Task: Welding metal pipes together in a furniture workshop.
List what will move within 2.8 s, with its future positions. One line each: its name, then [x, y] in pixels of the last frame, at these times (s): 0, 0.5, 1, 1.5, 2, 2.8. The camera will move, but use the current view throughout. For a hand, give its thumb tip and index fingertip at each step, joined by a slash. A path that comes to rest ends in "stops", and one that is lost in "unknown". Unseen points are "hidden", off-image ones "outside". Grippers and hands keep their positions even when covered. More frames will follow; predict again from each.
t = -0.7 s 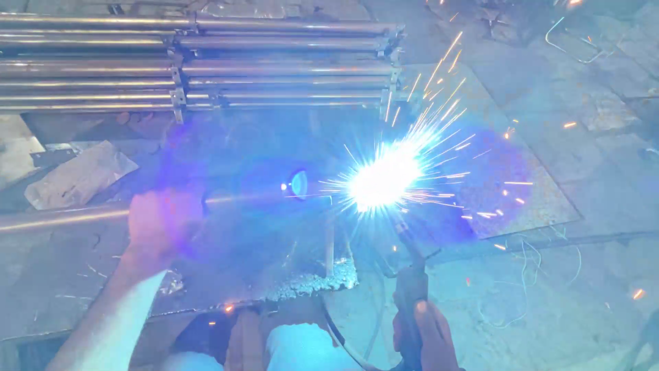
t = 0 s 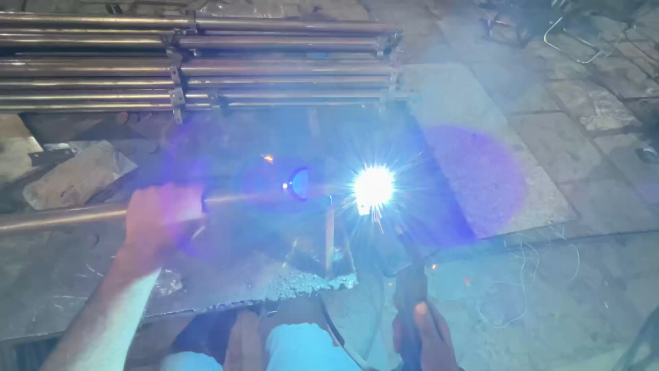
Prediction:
left hand: [204, 213]/[202, 200] [207, 215]/[204, 199] [213, 211]/[203, 198] [204, 215]/[198, 208] [202, 191]/[197, 191] [210, 212]/[207, 197]

